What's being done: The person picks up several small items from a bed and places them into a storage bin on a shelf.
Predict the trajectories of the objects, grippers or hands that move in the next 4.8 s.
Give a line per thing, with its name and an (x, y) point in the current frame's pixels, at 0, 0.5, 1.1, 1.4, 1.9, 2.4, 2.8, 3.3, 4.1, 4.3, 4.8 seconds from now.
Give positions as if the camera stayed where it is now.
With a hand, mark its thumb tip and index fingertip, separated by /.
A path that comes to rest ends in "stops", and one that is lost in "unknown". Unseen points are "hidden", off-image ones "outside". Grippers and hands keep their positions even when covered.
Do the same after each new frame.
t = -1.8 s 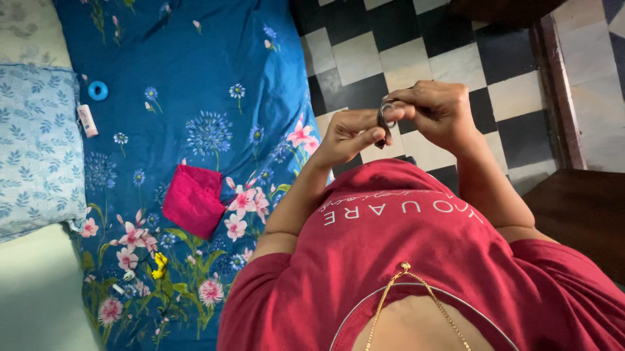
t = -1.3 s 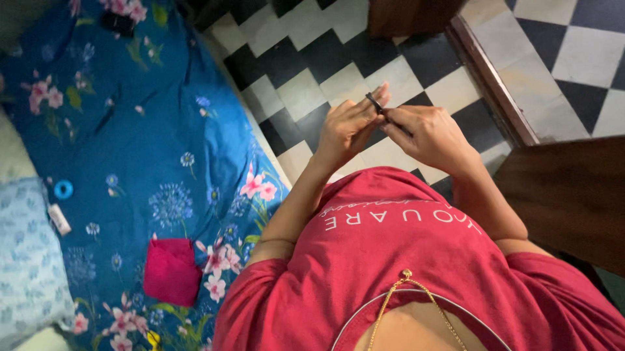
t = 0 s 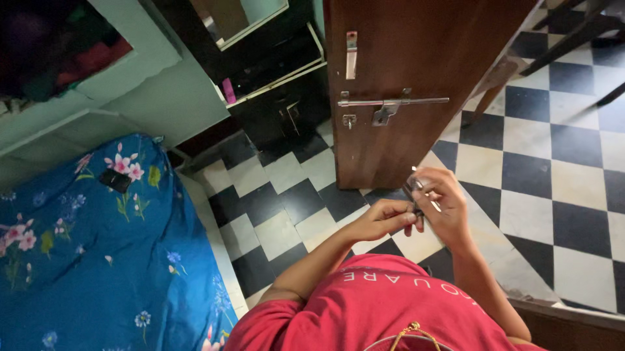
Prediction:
coiled black cable: (417, 203) (518, 170) outside outside outside outside outside outside outside outside outside
left hand: (412, 216)/(418, 226) (516, 183)/(519, 191) outside outside outside outside outside outside outside outside outside
right hand: (419, 193)/(423, 176) (531, 173)/(515, 161) outside outside outside outside outside outside outside outside outside

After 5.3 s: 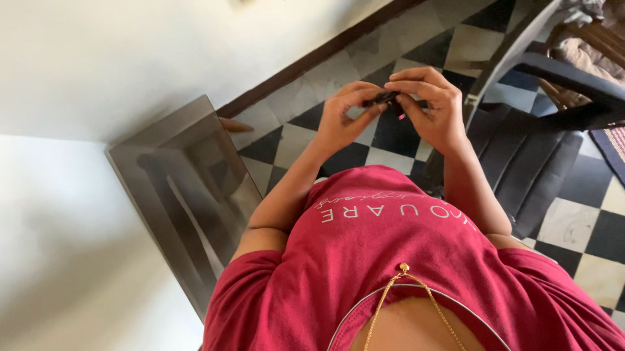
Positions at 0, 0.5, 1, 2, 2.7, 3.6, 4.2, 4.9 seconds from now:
coiled black cable: (385, 99) (363, 12) outside outside outside hidden hidden hidden
left hand: (382, 104)/(384, 87) (364, 22)/(364, 4) outside outside outside outside outside outside
right hand: (398, 96)/(390, 83) (375, 19)/outside outside outside outside outside outside outside

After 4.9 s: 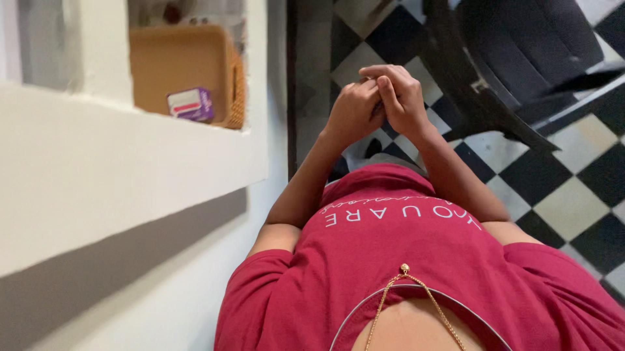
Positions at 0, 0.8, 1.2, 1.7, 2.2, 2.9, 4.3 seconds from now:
left hand: (386, 100)/(384, 93) outside outside outside outside outside outside
right hand: (379, 78)/(365, 71) outside outside outside outside outside outside

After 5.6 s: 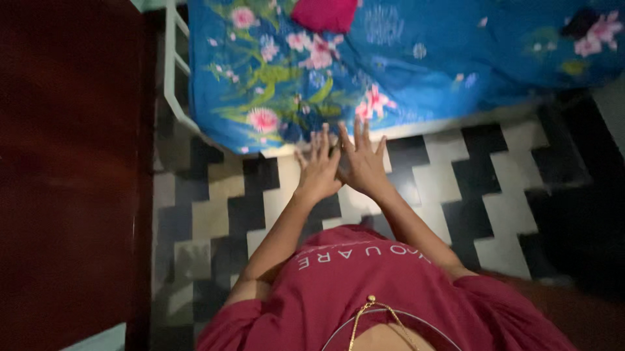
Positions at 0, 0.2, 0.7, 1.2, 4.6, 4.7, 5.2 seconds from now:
blue ring: hidden hidden hidden hidden hidden (399, 35) (402, 56)
left hand: (342, 175)/(335, 128) (339, 106)/(298, 75) (400, 54)/(373, 18) outside unknown
right hand: (342, 169)/(348, 125) (369, 106)/(406, 63) (418, 85)/(454, 46) (444, 31)/outside unknown

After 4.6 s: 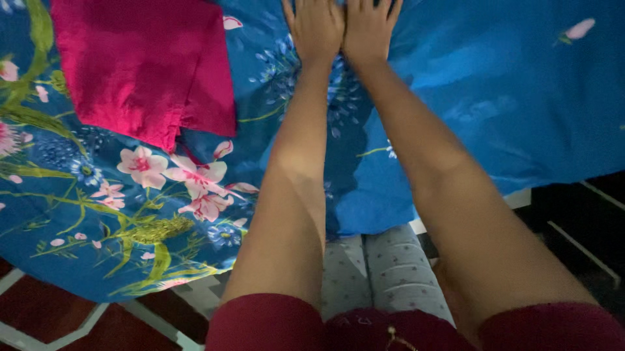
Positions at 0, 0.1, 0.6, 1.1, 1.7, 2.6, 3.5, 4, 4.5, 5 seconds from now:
blue ring: hidden (354, 20) (358, 208) outside outside outside outside outside outside outside

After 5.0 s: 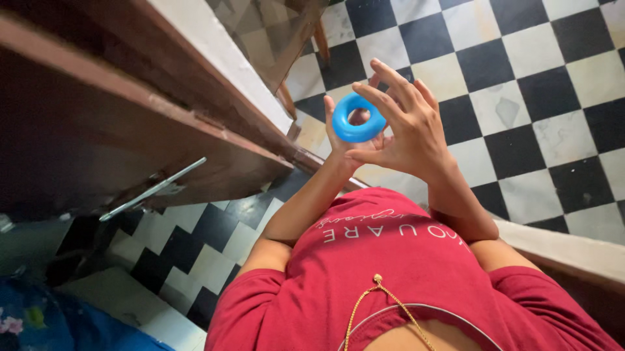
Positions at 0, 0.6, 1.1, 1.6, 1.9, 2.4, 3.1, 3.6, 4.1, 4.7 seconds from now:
blue ring: (359, 117) outside outside outside outside outside outside outside outside outside
left hand: (319, 94)/(380, 73) outside outside outside outside outside outside outside outside outside
right hand: (347, 160)/(358, 90) (389, 38)/outside outside outside outside outside outside outside outside outside

